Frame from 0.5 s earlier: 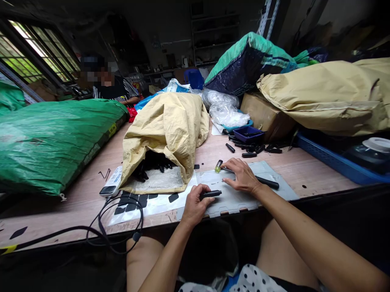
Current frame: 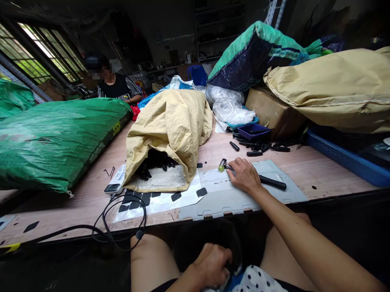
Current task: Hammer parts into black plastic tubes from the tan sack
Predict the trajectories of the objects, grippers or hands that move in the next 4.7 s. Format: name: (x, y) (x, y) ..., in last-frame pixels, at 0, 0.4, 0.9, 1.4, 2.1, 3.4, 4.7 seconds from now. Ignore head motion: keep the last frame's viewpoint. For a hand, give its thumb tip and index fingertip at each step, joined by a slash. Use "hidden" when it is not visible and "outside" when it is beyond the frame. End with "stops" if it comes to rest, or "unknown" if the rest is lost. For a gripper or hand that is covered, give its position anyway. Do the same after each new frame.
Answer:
black plastic tube: hidden hidden hidden (161, 177) (214, 180) stops
small hammer with black handle and yellow tip: (252, 175) (252, 175) (252, 175) (252, 175) (252, 175) (245, 193) (249, 176)
right hand: (229, 170)/(229, 167) (229, 170)/(228, 167) (229, 170)/(229, 167) (229, 170)/(228, 167) (231, 169)/(230, 167) (225, 182)/(218, 177) (216, 185)/(215, 179)

